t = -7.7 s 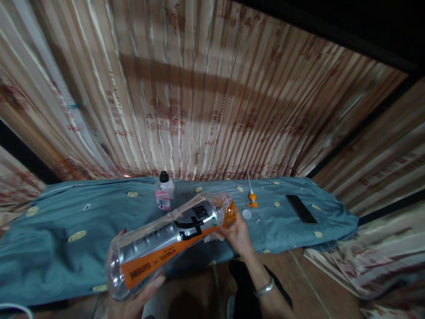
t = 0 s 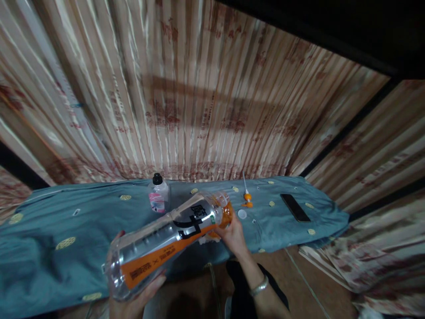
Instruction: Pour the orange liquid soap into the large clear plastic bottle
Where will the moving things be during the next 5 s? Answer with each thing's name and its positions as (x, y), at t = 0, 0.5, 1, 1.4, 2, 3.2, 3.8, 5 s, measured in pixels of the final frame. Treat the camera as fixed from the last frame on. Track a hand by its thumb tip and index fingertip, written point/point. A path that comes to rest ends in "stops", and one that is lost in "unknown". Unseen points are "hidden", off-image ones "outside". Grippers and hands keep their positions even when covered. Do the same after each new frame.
large clear plastic bottle with orange label: (160, 244) (162, 245) (163, 241) (165, 240) (166, 237) (166, 234) (160, 235) (158, 237)
left hand: (157, 267)/(122, 237) (153, 268)/(126, 239) (158, 265)/(125, 235) (160, 265)/(126, 235) (158, 265)/(131, 234) (151, 262)/(150, 252) (145, 261)/(132, 234) (143, 265)/(132, 245)
right hand: (211, 223)/(219, 206) (211, 222)/(225, 199) (210, 225)/(226, 199) (212, 222)/(222, 203) (211, 222)/(218, 207) (212, 225)/(218, 211) (212, 225)/(218, 214) (212, 224)/(218, 209)

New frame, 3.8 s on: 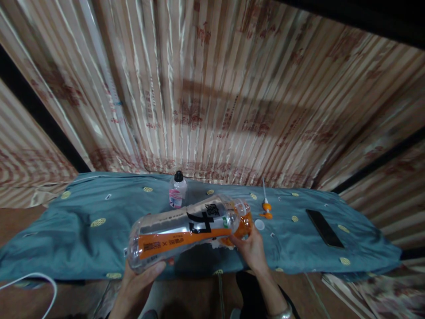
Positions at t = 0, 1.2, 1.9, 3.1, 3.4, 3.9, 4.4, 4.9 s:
left hand: (166, 255)/(154, 224) (164, 257)/(153, 235) (162, 258)/(151, 237) (159, 262)/(153, 248) (162, 263)/(157, 247) (167, 257)/(161, 243) (168, 255)/(155, 231) (166, 256)/(157, 244)
right hand: (229, 229)/(235, 219) (228, 228)/(235, 213) stops

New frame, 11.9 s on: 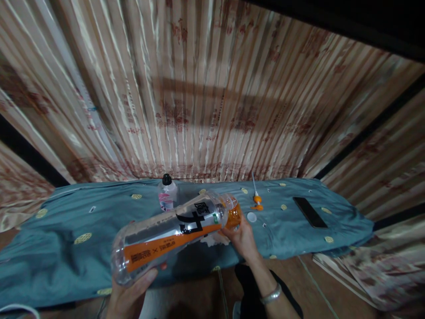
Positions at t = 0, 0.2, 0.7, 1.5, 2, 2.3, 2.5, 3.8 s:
left hand: (156, 260)/(142, 247) (157, 260)/(145, 250) (156, 261)/(139, 233) (157, 261)/(142, 238) (158, 260)/(146, 239) (157, 259)/(144, 244) (157, 260)/(135, 229) (157, 258)/(140, 233)

